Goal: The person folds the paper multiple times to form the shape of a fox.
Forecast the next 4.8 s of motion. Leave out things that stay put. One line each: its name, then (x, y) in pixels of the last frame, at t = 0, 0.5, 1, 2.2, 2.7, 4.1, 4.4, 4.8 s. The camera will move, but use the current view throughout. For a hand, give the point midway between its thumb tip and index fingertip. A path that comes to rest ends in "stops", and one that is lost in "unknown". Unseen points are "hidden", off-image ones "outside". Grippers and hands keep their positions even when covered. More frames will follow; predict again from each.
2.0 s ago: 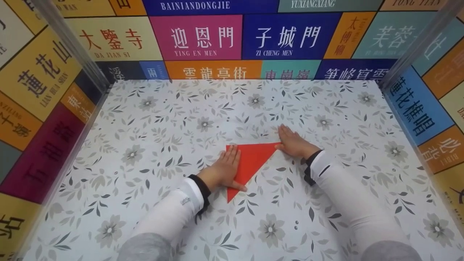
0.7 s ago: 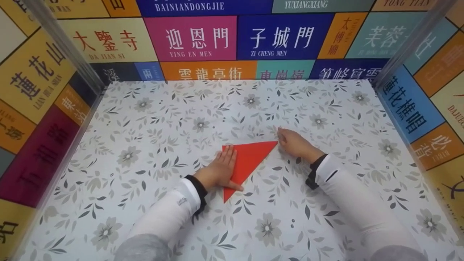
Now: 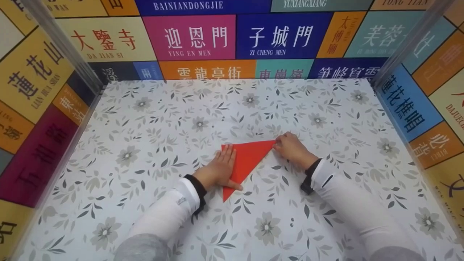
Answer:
red origami paper: (244, 161) (244, 160) (244, 159) (243, 164) (248, 146) (251, 147) (255, 152) (255, 159)
right hand: (280, 141) (278, 136) (275, 132) (273, 126) (278, 128) (285, 144) (288, 146) (287, 148)

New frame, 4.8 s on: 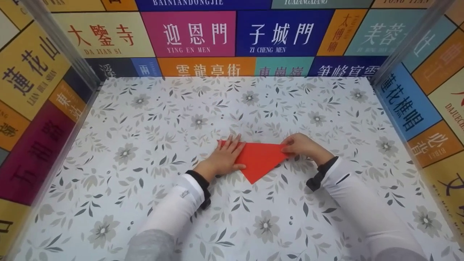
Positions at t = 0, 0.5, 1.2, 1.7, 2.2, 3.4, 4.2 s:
right hand: (286, 146) (285, 144) (275, 147) (273, 156) stops

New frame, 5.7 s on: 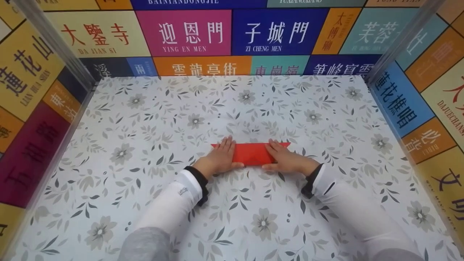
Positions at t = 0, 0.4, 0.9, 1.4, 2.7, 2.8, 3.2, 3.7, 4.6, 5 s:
right hand: (268, 153) (268, 149) (270, 145) (270, 144) (269, 143) (269, 143) (266, 147) stops

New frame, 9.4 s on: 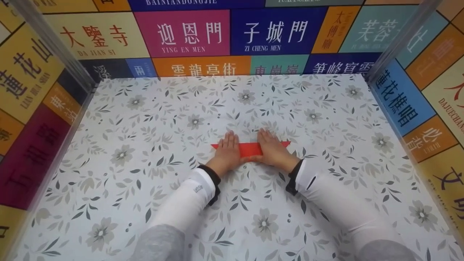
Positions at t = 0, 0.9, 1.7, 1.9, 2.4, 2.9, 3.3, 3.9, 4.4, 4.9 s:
right hand: (258, 141) (261, 144) (261, 144) (261, 144) (263, 145) (267, 145) (271, 146) unknown

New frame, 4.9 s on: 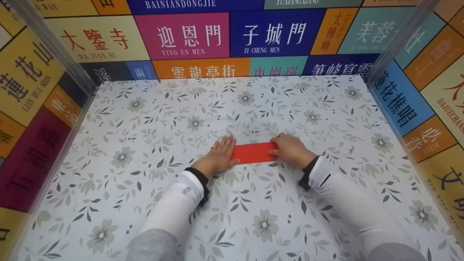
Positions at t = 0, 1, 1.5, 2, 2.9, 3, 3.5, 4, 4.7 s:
right hand: (274, 144) (277, 143) (282, 143) (281, 141) (273, 147) (272, 148) (269, 151) stops

